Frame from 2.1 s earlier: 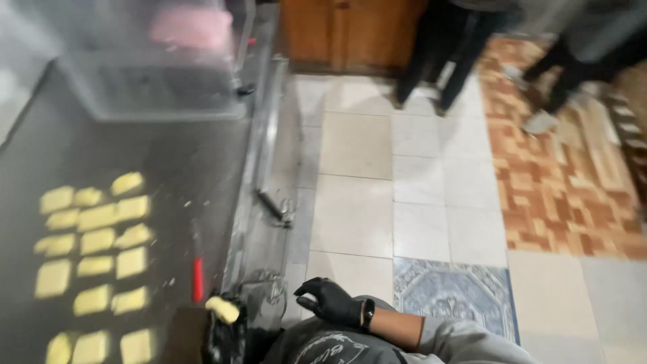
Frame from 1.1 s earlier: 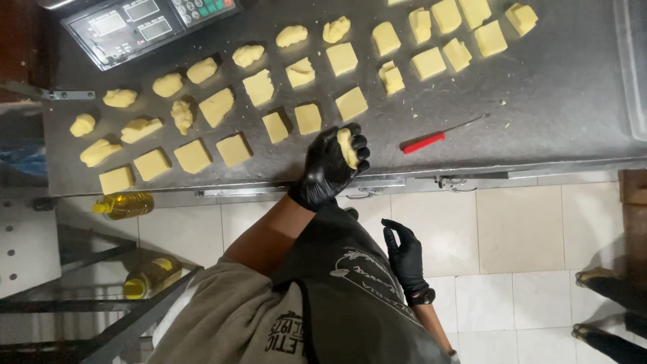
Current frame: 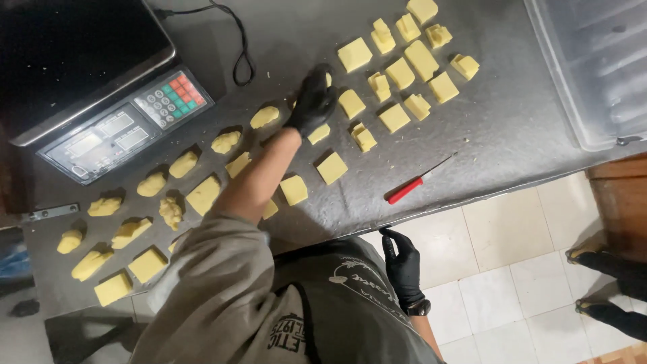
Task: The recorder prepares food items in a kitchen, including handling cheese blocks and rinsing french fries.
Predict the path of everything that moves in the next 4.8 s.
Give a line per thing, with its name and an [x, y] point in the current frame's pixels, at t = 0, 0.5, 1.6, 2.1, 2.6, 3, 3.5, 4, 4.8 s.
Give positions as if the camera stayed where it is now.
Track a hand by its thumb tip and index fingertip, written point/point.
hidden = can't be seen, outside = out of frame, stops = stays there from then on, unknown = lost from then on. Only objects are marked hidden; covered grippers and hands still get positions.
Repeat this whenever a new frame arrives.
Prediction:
kneaded yellow cheese lump: [326, 80] [341, 71] stops
square yellow cheese slab: [355, 55] [355, 55] [419, 203] [453, 292] [487, 333] [478, 294] [482, 329] [493, 327] [485, 332]
left hand: [332, 83]/[333, 78] [309, 46]/[306, 31] [397, 177]/[419, 180] [444, 263]/[452, 287] [473, 290]/[476, 320] [470, 246]/[464, 263] [474, 273]/[468, 298] [476, 285]/[464, 316] [475, 280]/[466, 312]
right hand: [385, 238]/[383, 229] [400, 239]/[399, 229] [421, 220]/[421, 198] [432, 274]/[434, 262] [446, 301]/[456, 288] [450, 332]/[454, 300] [445, 294]/[451, 275] [444, 291]/[453, 274] [442, 311]/[444, 283]

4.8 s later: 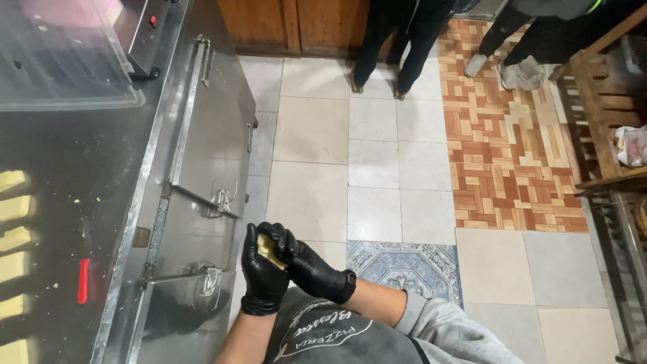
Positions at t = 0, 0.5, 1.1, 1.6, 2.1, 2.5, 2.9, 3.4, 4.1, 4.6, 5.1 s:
square yellow cheese slab: [269, 250] [288, 255] [296, 258] [297, 266] [310, 273] [311, 271] [312, 263] [317, 258] [302, 250] [292, 251] [288, 256]
left hand: [254, 225]/[277, 242] [280, 228]/[293, 242] [284, 235]/[299, 249] [289, 243]/[303, 261] [310, 260]/[321, 273] [300, 253]/[313, 268] [299, 241]/[316, 248] [305, 247]/[321, 244] [282, 229]/[304, 235] [277, 230]/[297, 243] [273, 238]/[291, 246]
right hand: [286, 254]/[271, 240] [301, 250]/[288, 234] [310, 260]/[298, 254] [315, 266]/[303, 263] [316, 273]/[308, 264] [326, 273]/[315, 255] [313, 270]/[302, 234] [316, 256]/[309, 239] [305, 251]/[298, 235] [298, 253]/[289, 238] [302, 252]/[289, 242]

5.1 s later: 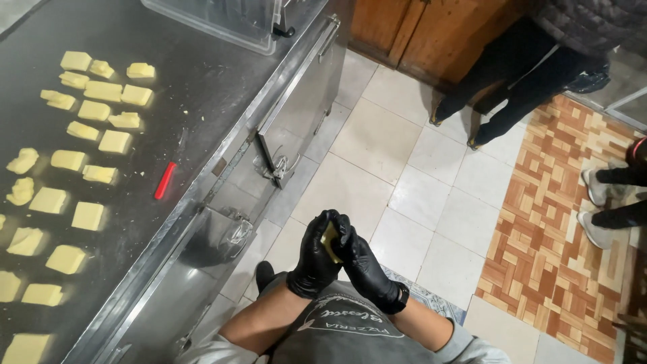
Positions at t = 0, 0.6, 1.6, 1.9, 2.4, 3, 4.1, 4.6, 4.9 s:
square yellow cheese slab: [331, 241] [340, 232] [343, 238] [355, 239] [351, 246] [364, 241] [341, 233] [307, 241] [250, 253]
left hand: [329, 218]/[342, 232] [358, 227]/[354, 234] [331, 202]/[339, 219] [350, 212]/[361, 235] [343, 229]/[358, 236] [360, 237]/[362, 231] [328, 219]/[343, 234] [289, 232]/[315, 236] [234, 239]/[260, 241]
right hand: [342, 244]/[332, 230] [352, 243]/[341, 237] [356, 261]/[348, 246] [356, 253]/[352, 238] [354, 247]/[339, 231] [361, 246]/[355, 224] [343, 255]/[340, 226] [305, 245]/[300, 227] [274, 267]/[263, 259]

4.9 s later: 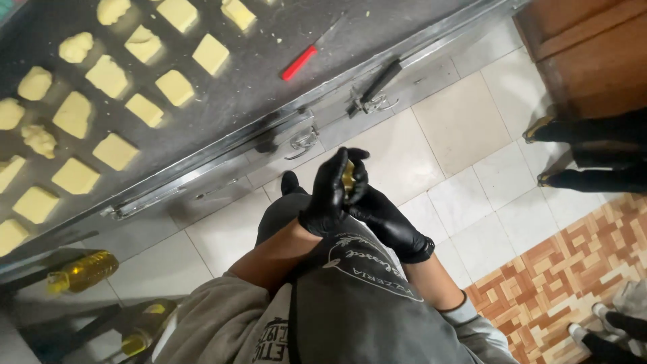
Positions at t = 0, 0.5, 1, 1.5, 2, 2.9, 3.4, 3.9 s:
square yellow cheese slab: [348, 176] [297, 155] [295, 148] [305, 142] [294, 126] [305, 84] [310, 92] [307, 65]
left hand: [344, 153]/[364, 174] [281, 131]/[296, 148] [284, 124]/[299, 128] [304, 136]/[314, 137] [278, 100]/[302, 119] [296, 64]/[305, 50] [283, 52]/[304, 84] [297, 45]/[301, 31]
right hand: [357, 205]/[345, 186] [325, 183]/[325, 159] [292, 174]/[298, 116] [302, 151]/[296, 121] [309, 154]/[305, 112] [378, 148]/[371, 136] [380, 150]/[375, 138] [373, 139]/[367, 128]

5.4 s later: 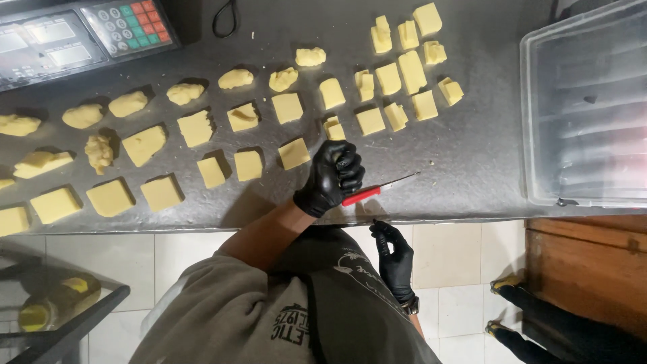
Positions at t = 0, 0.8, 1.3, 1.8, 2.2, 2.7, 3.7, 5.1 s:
square yellow cheese slab: [339, 168] [380, 196] [401, 209] [387, 213] [396, 207] [349, 168] [363, 41] [365, 40]
left hand: [344, 146]/[339, 164] [384, 198]/[390, 174] [362, 183]/[376, 173] [347, 165]/[364, 165] [344, 174]/[358, 178] [349, 150]/[361, 142] [356, 50]/[361, 33] [359, 48]/[355, 33]
right hand: [378, 233]/[377, 223] [409, 192]/[378, 171] [424, 181]/[406, 206] [405, 194]/[390, 185] [428, 180]/[402, 205] [347, 204]/[361, 167] [395, 220]/[396, 209] [397, 215]/[399, 205]

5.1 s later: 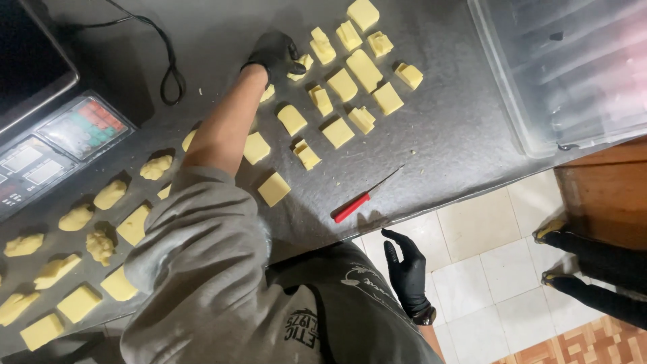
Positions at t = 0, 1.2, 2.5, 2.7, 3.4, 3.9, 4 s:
square yellow cheese slab: [300, 67] hidden [276, 99] hidden hidden hidden hidden
narrow stacked yellow cheese piece: [322, 47] [335, 44] [337, 237] [348, 243] [348, 250] [348, 247] [348, 243]
left hand: [301, 71]/[292, 57] [334, 62]/[335, 35] [332, 226]/[344, 240] [344, 230]/[353, 242] [346, 233]/[350, 239] [339, 241]/[348, 252] [340, 240]/[347, 249]
right hand: [385, 243]/[385, 231] [386, 239]/[385, 227] [343, 255]/[337, 221] [348, 249]/[345, 223] [344, 258]/[340, 231] [345, 257]/[341, 247] [345, 258]/[341, 246]

